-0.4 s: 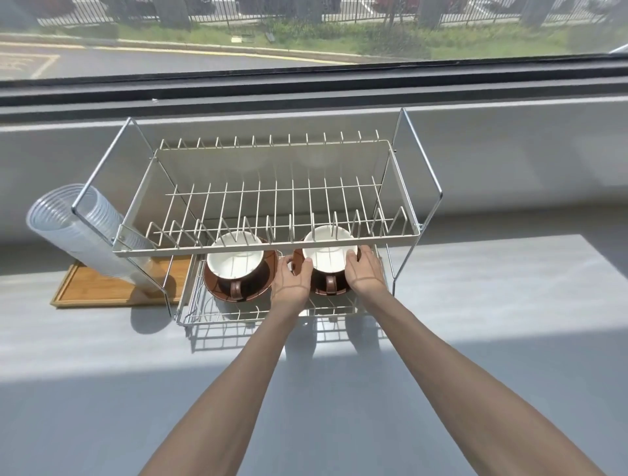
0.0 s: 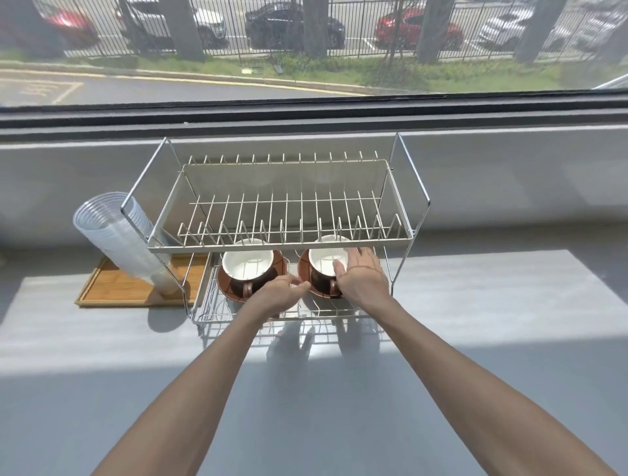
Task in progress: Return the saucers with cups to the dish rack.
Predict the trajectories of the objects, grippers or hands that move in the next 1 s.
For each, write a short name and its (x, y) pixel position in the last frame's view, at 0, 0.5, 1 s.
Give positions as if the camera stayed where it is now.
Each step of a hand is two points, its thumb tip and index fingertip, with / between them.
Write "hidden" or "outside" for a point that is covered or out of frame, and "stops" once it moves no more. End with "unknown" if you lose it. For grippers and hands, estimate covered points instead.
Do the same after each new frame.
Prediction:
left hand: (309, 281)/(301, 282) (249, 283)/(236, 291) (225, 261)/(218, 259)
right hand: (339, 260)/(350, 247) (270, 270)/(281, 251) (270, 258)/(278, 259)

